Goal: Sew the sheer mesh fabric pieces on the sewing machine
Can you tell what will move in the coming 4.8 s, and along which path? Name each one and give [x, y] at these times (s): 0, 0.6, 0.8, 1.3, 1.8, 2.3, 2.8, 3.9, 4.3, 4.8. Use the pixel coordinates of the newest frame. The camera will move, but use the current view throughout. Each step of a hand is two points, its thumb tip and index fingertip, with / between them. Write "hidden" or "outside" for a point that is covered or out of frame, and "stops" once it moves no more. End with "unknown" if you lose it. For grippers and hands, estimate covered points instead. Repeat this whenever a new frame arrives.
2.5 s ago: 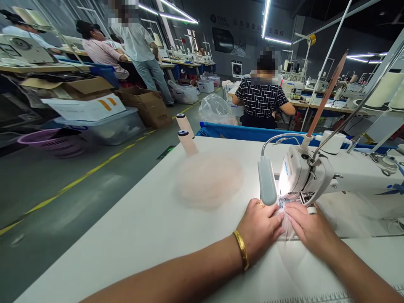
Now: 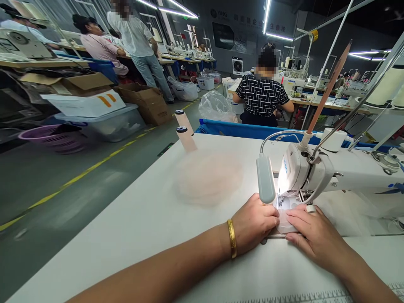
sheer pale pink mesh piece: [285, 219] [284, 215] [284, 212] [282, 208] [284, 205] [280, 215] [281, 216] [283, 205] [283, 207] [249, 232]
left hand: [273, 222]/[274, 229] [275, 213]/[276, 219] [275, 210]/[276, 216] [276, 210]/[272, 203] [277, 238]/[275, 229] [274, 225]/[269, 230] [274, 227]/[274, 231] [276, 211]/[277, 217] [278, 208]/[275, 214] [228, 228]/[231, 225]
right hand: [288, 232]/[288, 228] [289, 223]/[285, 216] [290, 219]/[286, 212] [292, 216]/[286, 210] [298, 212]/[292, 205] [296, 223]/[281, 223] [296, 225]/[281, 223] [292, 213]/[281, 200] [293, 214]/[283, 203] [257, 234]/[261, 232]

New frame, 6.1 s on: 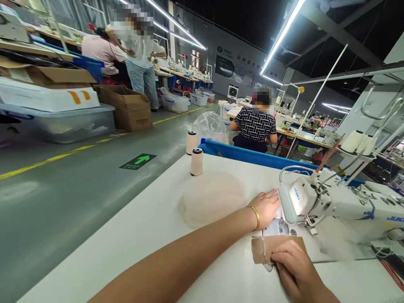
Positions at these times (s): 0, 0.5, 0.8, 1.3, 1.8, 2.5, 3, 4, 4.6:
sheer pale pink mesh piece: [273, 229] [262, 262] [269, 263] [275, 275] [290, 281] [284, 275] [285, 275] [286, 275] [289, 280]
left hand: [277, 216]/[280, 211] outside/[251, 299] [263, 284]/[260, 275] [258, 239]/[251, 235] [284, 259]/[277, 257] [284, 247]/[280, 257] [286, 248]/[281, 253] [289, 250]/[279, 251] [299, 256]/[287, 255]
right hand: [283, 263]/[270, 260] [281, 271]/[268, 261] [282, 284]/[269, 280] outside [309, 275]/[301, 248] [287, 244]/[285, 248] [287, 245]/[287, 250] [290, 244]/[289, 253] [292, 250]/[289, 255]

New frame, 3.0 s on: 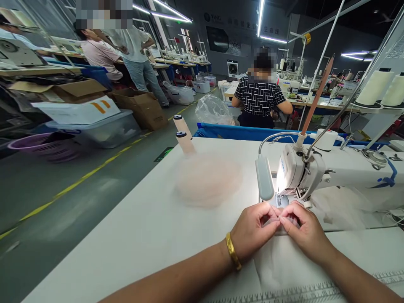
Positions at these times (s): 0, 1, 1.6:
left hand: [279, 222]/[274, 226] [282, 223]/[273, 224] [290, 230]/[281, 228]

